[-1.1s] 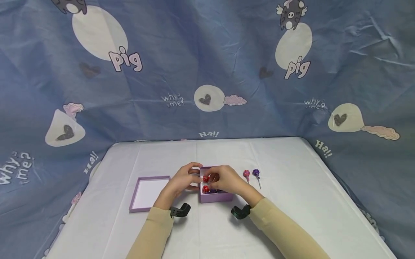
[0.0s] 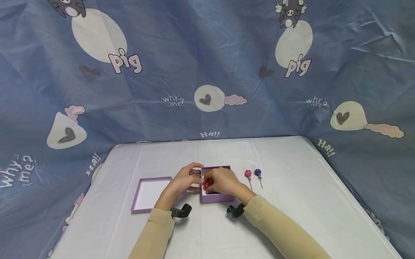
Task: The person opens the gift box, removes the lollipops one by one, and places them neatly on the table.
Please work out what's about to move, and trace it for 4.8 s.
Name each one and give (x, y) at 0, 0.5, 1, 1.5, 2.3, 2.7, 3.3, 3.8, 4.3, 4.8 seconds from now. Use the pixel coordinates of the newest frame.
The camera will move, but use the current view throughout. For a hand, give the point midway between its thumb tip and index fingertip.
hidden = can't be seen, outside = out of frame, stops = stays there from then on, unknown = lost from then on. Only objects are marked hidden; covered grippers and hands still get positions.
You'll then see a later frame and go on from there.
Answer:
red lollipop: (207, 186) (207, 184) (208, 181) (208, 178) (210, 174) (213, 173) (222, 172) (230, 170) (242, 167) (250, 165)
right hand: (201, 188) (201, 186) (201, 183) (201, 179) (204, 175) (207, 173) (214, 173) (222, 172) (235, 168) (244, 166)

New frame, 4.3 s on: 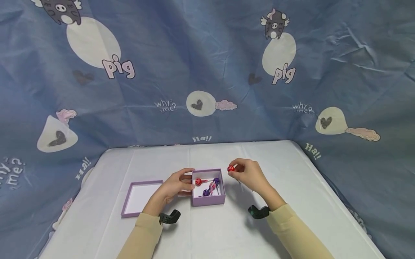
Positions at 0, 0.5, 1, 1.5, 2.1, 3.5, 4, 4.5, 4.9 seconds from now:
red lollipop: (231, 170) (240, 168) (251, 166) (256, 168) (257, 173) stops
right hand: (225, 171) (234, 169) (245, 167) (250, 168) (251, 175) (251, 175) (250, 175) (252, 175) (254, 172)

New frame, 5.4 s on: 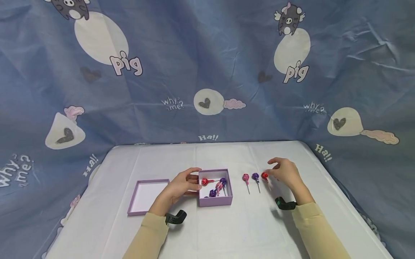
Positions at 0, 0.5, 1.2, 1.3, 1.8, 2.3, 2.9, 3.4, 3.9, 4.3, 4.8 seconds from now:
right hand: (263, 167) (259, 164) (246, 165) (244, 165) (231, 169) (219, 176) (206, 186) (205, 192) (202, 193) stops

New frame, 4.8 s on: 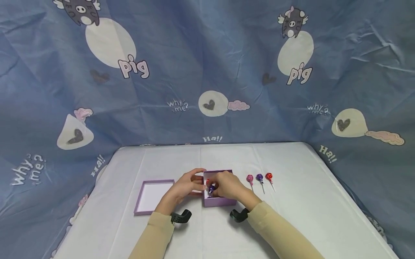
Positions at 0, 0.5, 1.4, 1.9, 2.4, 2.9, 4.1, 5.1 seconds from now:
dark purple lollipop: (212, 189) (213, 183) (214, 180) (218, 177) (229, 170) (238, 166) (266, 169) (279, 174)
right hand: (206, 191) (208, 183) (211, 177) (210, 176) (221, 169) (231, 164) (259, 167) (273, 172)

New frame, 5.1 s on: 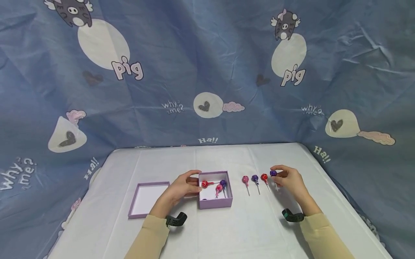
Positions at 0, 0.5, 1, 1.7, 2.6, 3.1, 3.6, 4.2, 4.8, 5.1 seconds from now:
right hand: (268, 173) (270, 176) (269, 175) (270, 175) (267, 167) (256, 164) (239, 163) (220, 168) (210, 177) (207, 182)

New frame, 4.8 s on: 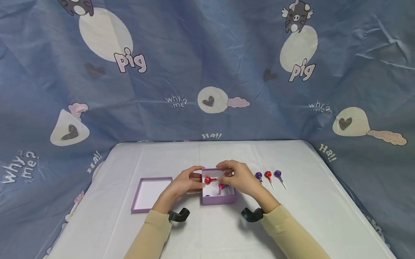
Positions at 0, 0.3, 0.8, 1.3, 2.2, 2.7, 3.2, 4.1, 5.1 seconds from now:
purple lollipop with orange marking: (207, 196) (207, 196) (207, 196) (207, 196) (207, 193) (207, 190) (208, 182) (216, 169) (223, 163)
right hand: (213, 173) (211, 179) (209, 190) (209, 192) (205, 192) (203, 192) (204, 183) (210, 170) (216, 161)

